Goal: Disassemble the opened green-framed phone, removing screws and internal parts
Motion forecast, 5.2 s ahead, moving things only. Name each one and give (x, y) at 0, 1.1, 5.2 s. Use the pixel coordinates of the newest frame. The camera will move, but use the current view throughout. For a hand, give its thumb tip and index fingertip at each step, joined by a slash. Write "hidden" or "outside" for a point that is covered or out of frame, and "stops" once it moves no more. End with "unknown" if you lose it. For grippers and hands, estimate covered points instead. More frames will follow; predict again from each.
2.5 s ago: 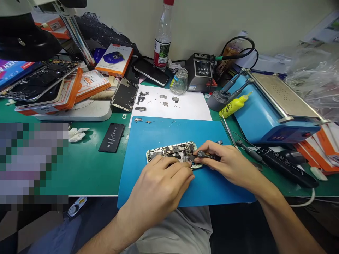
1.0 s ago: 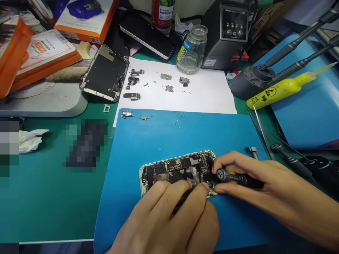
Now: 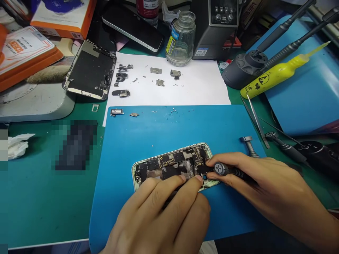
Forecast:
dark precision screwdriver: hidden (231, 170) (232, 185)

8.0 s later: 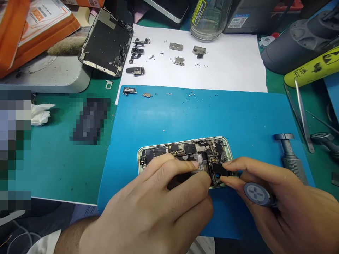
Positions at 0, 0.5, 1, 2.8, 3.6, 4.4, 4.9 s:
dark precision screwdriver: (261, 195) (260, 190) (259, 185) hidden outside (286, 50) (291, 47)
small black phone module with thin arm: (220, 169) (221, 170) (222, 170) outside (268, 52) (230, 70) (228, 71)
left hand: (207, 210)/(209, 204) (214, 215)/(208, 199) (214, 222)/(207, 203) unknown

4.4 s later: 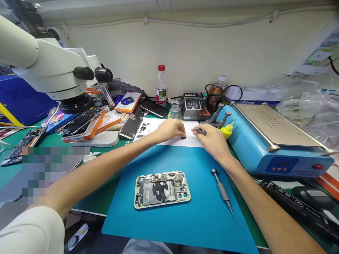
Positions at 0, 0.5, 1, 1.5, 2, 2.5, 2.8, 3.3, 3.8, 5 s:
opened green-framed phone: (162, 189) (162, 189) (162, 189) (162, 189) (162, 189) (160, 187) (158, 187) (161, 197) (175, 198) (174, 193)
dark precision screwdriver: (201, 131) (200, 131) (200, 132) (201, 131) (201, 126) (236, 170) (235, 178) (231, 178) stops
metal tweezers: (218, 160) (218, 160) (218, 160) (218, 160) (218, 160) (218, 160) (218, 160) (218, 160) (222, 162) (176, 206)
left hand: (187, 134)/(185, 129) (186, 137)/(185, 132) (185, 136)/(184, 132) (178, 124)/(181, 127) (153, 193)/(155, 170) (146, 203)/(148, 171) (154, 207)/(149, 174) (142, 218)/(143, 204) (165, 231)/(161, 209) (168, 232)/(164, 185)
right hand: (189, 132)/(192, 128) (190, 131)/(193, 128) (190, 132)/(193, 129) (192, 129)/(194, 127) (197, 128)/(196, 113) (221, 168)/(217, 152) (217, 179)/(210, 162) (165, 203)/(162, 203) (228, 159)/(227, 161) (172, 203)/(170, 201)

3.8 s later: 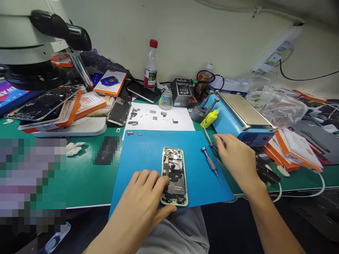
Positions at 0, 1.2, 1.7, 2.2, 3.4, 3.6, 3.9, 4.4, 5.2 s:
metal tweezers: (211, 142) (178, 178) (174, 176) (174, 177) (171, 176) (172, 175) (170, 178) (171, 180) (170, 184)
left hand: (169, 203)/(166, 186) (176, 203)/(167, 166) (174, 200)/(166, 167) (174, 199)/(166, 167) (174, 201)/(165, 166) (174, 200)/(165, 166) (175, 205)/(166, 164) (173, 204)/(167, 166) (173, 202)/(167, 168)
right hand: (217, 139)/(214, 140) (178, 180)/(175, 178) (175, 179)/(178, 183) (174, 179)/(178, 184) (173, 178)/(176, 183) (177, 178)/(177, 178) (175, 176)/(169, 167) (176, 179)/(168, 166) (177, 180)/(168, 168)

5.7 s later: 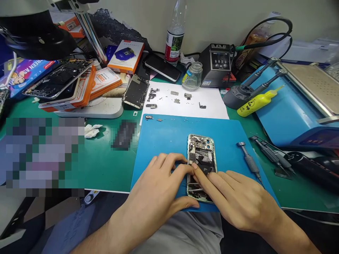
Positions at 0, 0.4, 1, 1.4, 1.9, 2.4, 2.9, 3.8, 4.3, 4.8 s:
left hand: (199, 203)/(193, 171) (195, 197)/(193, 175) (193, 194)/(195, 177) (194, 195)/(193, 174) (193, 194)/(195, 181) (193, 193)/(194, 174) (192, 194)/(193, 174) (192, 194)/(193, 174) (191, 196)/(194, 175) (181, 162)/(196, 153)

